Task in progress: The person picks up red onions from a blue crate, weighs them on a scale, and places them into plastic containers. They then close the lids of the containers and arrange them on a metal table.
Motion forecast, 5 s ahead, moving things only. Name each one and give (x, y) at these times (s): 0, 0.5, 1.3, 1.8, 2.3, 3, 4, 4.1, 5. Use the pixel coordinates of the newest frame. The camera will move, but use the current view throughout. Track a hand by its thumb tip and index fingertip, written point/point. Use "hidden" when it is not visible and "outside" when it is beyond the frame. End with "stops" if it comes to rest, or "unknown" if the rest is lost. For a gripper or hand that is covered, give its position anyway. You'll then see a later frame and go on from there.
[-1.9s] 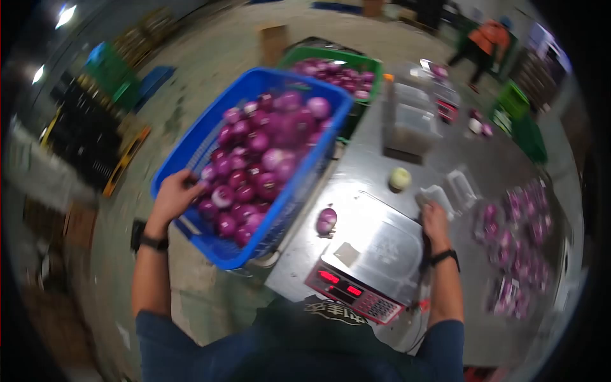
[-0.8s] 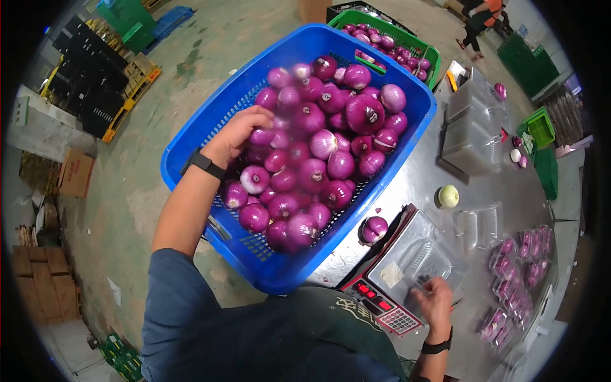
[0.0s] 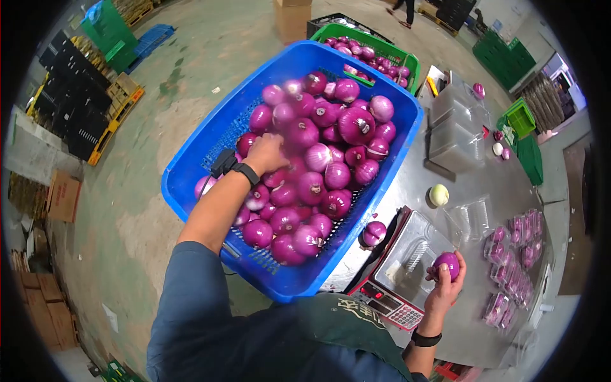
clear plastic clamshell container: (422, 258) (422, 258) (422, 258) (422, 258) (422, 258) (426, 269) (462, 304) (474, 305) (488, 299)
red onion: (446, 266) (450, 281) (454, 285) (444, 286) (438, 290) (438, 290) (469, 320) (480, 317) hidden
dark red onion: hidden hidden (334, 138) (457, 258) (443, 270) (443, 270) (480, 309) (489, 313) hidden
red onion: hidden hidden (299, 173) (382, 243) (425, 282) (425, 282) (475, 308) (486, 307) hidden
left hand: (285, 160)/(279, 141) (272, 143)/(266, 153) (328, 138)/(346, 137) (464, 277)/(465, 252) (432, 270)/(436, 258) (412, 291)/(411, 282) (453, 312)/(452, 301) (450, 305)/(448, 295) (328, 265)/(307, 272)
right hand: (445, 264)/(456, 252) (447, 276)/(459, 269) (447, 290)/(470, 282) (441, 301)/(456, 286) (464, 288)/(470, 282) (462, 289)/(475, 271) (480, 321)/(475, 316) (484, 320)/(478, 318) (458, 295)/(459, 291)

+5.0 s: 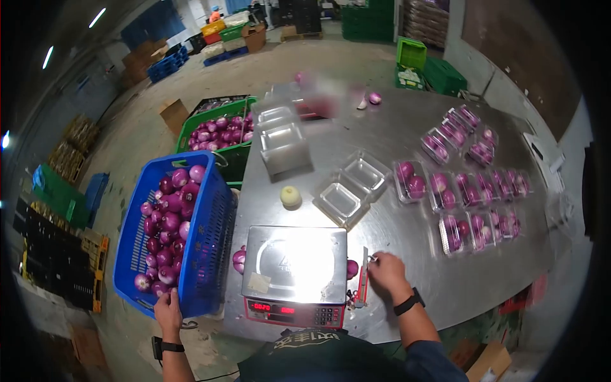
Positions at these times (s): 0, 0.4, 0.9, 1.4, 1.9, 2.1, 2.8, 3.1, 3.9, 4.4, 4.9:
clear plastic clamshell container: (352, 189) (351, 187) (352, 188) (315, 255) (293, 259) (292, 256) (292, 256) (292, 256) (292, 256) (292, 256) (288, 275)
large red onion: hidden hidden hidden hidden (168, 221) (155, 221) (265, 262) (276, 261) (299, 267) (294, 273) (295, 275)
pale striped red onion: hidden hidden hidden hidden hidden hidden hidden (160, 207) (272, 276) (265, 278) (268, 280)
left hand: (173, 291)/(174, 301) (173, 290)/(175, 303) (175, 291)/(176, 299) (156, 239)/(152, 226) (169, 228)/(162, 214) (151, 220)/(161, 217) (175, 208)/(172, 194) (159, 213)/(160, 197) (279, 289)/(267, 270) (271, 290)/(257, 264) (248, 293)/(249, 290)
right hand: (371, 265)/(375, 259) (329, 201)/(332, 193) (326, 204)/(331, 204) (292, 270)/(299, 264) (257, 288)/(260, 275) (226, 269)/(228, 245) (268, 257)/(271, 253) (276, 266)/(279, 252) (290, 279)/(305, 251) (293, 272)/(310, 248) (317, 294)/(312, 258)

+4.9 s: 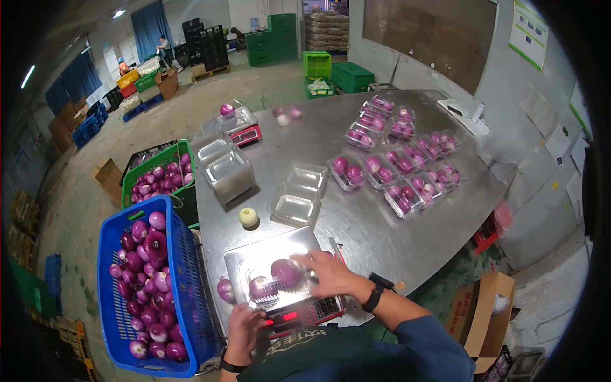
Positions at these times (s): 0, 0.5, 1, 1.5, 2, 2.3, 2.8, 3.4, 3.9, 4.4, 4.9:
clear plastic clamshell container: (403, 200) (403, 200) (403, 200) (403, 200) (403, 200) (422, 191) (441, 176) stops
clear plastic clamshell container: (278, 281) (297, 277) (352, 257) (380, 207) (385, 205) (403, 198) (427, 186) stops
clear plastic clamshell container: hidden hidden (300, 195) (300, 195) (300, 195) (300, 195) (300, 195) (297, 197) (298, 195) (284, 269) (277, 265)
large red onion: (286, 273) (310, 271) (367, 252) (386, 211) hidden hidden hidden hidden hidden hidden hidden
pale striped red onion: (264, 289) (284, 283) (345, 252) (381, 197) (387, 194) (403, 189) hidden hidden hidden hidden hidden
left hand: (252, 308)/(250, 305) (271, 300)/(267, 291) (306, 288)/(301, 281) (192, 316)/(185, 311) (187, 326)/(182, 337) (184, 329)/(184, 339) (181, 328)/(185, 339) (185, 327)/(190, 339) (141, 333)/(134, 331) (167, 337)/(153, 320) (140, 304)/(153, 292)
right hand: (312, 282)/(295, 253) (325, 290)/(329, 271) (377, 253)/(365, 258) (383, 220)/(392, 203) (383, 216)/(384, 198) (403, 211)/(404, 192) (348, 184)/(349, 176) (287, 221)/(294, 220) (293, 215)/(299, 211) (274, 300)/(272, 288) (172, 318)/(151, 282)

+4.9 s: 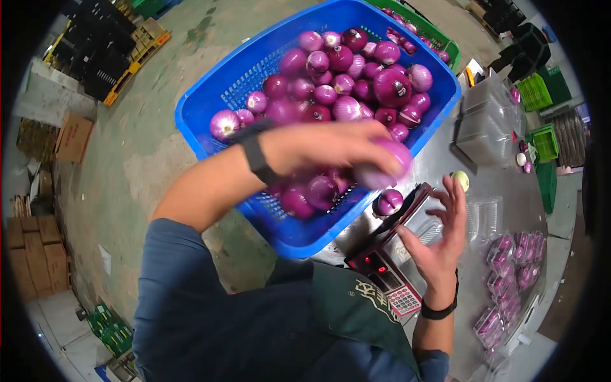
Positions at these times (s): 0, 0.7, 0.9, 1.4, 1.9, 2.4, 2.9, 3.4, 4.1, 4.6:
clear plastic clamshell container: (425, 234) (425, 234) (425, 234) (425, 234) (425, 234) (425, 234) (430, 256) (432, 264) (480, 318) (484, 315)
red onion with pale end: (384, 162) (454, 266) (457, 268) (456, 273) (448, 262) (440, 267) (440, 267) (442, 279) (475, 323) hidden
red onion: (322, 192) (335, 184) (353, 154) (425, 252) (444, 261) (433, 257) (433, 257) (439, 269) (487, 315) hidden
left hand: (401, 167)/(395, 154) (325, 202)/(338, 173) (358, 144)/(376, 144) (442, 260)/(448, 236) (440, 282)/(459, 257) (424, 250)/(422, 233) (418, 261)/(419, 256) (422, 271)/(425, 260) (446, 286)/(451, 272) (297, 173)/(284, 162)
right hand: (397, 223)/(443, 174) (475, 271)/(465, 251) (460, 287)/(469, 262) (457, 290)/(469, 273) (446, 282)/(473, 270) (466, 275)/(473, 270) (447, 304)/(468, 280) (437, 308)/(443, 296) (477, 324)/(470, 325) (477, 230)/(476, 227)

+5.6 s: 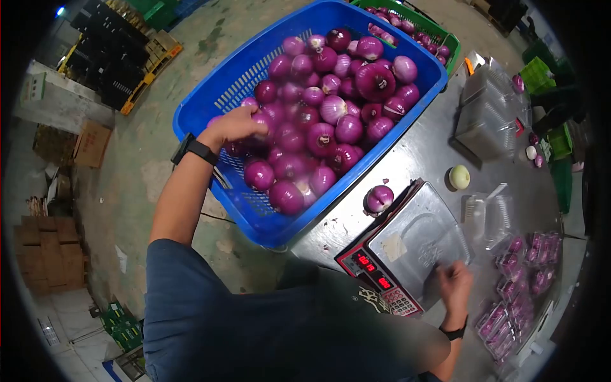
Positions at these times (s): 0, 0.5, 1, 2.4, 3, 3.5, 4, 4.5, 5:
clear plastic clamshell container: (434, 253) (432, 251) (432, 251) (432, 251) (432, 251) (428, 273) (428, 269) (430, 273) (462, 311)
dark red onion: (256, 134) (387, 257) (443, 278) (444, 288) (438, 283) (438, 283) (445, 284) (457, 307) (464, 322)
pale red onion: (220, 130) (220, 130) (224, 121) (431, 285) (421, 276) (421, 276) (423, 269) (431, 268) (470, 306)
left hand: (265, 133)/(262, 119) (400, 249)/(395, 228) (225, 128)/(227, 122) (425, 301)/(444, 277) (407, 247)/(405, 234) (397, 281)/(398, 270) (407, 264)/(403, 254) (437, 278)/(436, 262) (446, 301)/(452, 279)
right hand: (440, 271)/(451, 276) (359, 265)/(392, 221) (462, 280)/(448, 262) (432, 300)/(463, 288) (462, 285)/(470, 280) (442, 311)/(470, 291) (427, 310)/(438, 299) (442, 318)/(445, 309) (469, 330)/(462, 318)

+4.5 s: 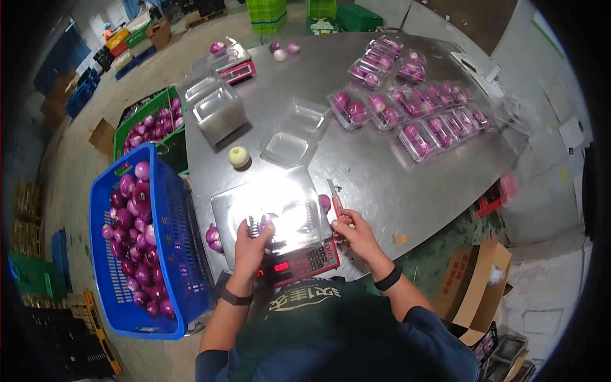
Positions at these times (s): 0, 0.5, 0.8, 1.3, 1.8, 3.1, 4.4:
clear plastic clamshell container: (282, 224) (375, 184) (395, 143) (393, 150) stops
clear plastic clamshell container: (296, 134) (296, 134) (296, 134) (289, 136) (288, 135) (277, 213) (277, 213)
dark red onion: (345, 197) (386, 184) hidden hidden hidden hidden hidden
pale red onion: (268, 225) (367, 175) (389, 138) hidden hidden hidden hidden
red onion: hidden hidden hidden hidden (170, 308) (268, 210) (277, 219)
left hand: (270, 226)/(263, 219) (265, 234)/(261, 217) (158, 276)/(153, 266) (125, 308)/(122, 306) (175, 315)/(163, 301) (125, 279)/(123, 283) (150, 278)/(135, 238)
right hand: (335, 224)/(339, 213) (395, 181)/(382, 186) (385, 150)/(398, 140) (270, 159)/(279, 160) (281, 150)/(289, 148) (250, 209)/(254, 207) (262, 242)/(264, 203)

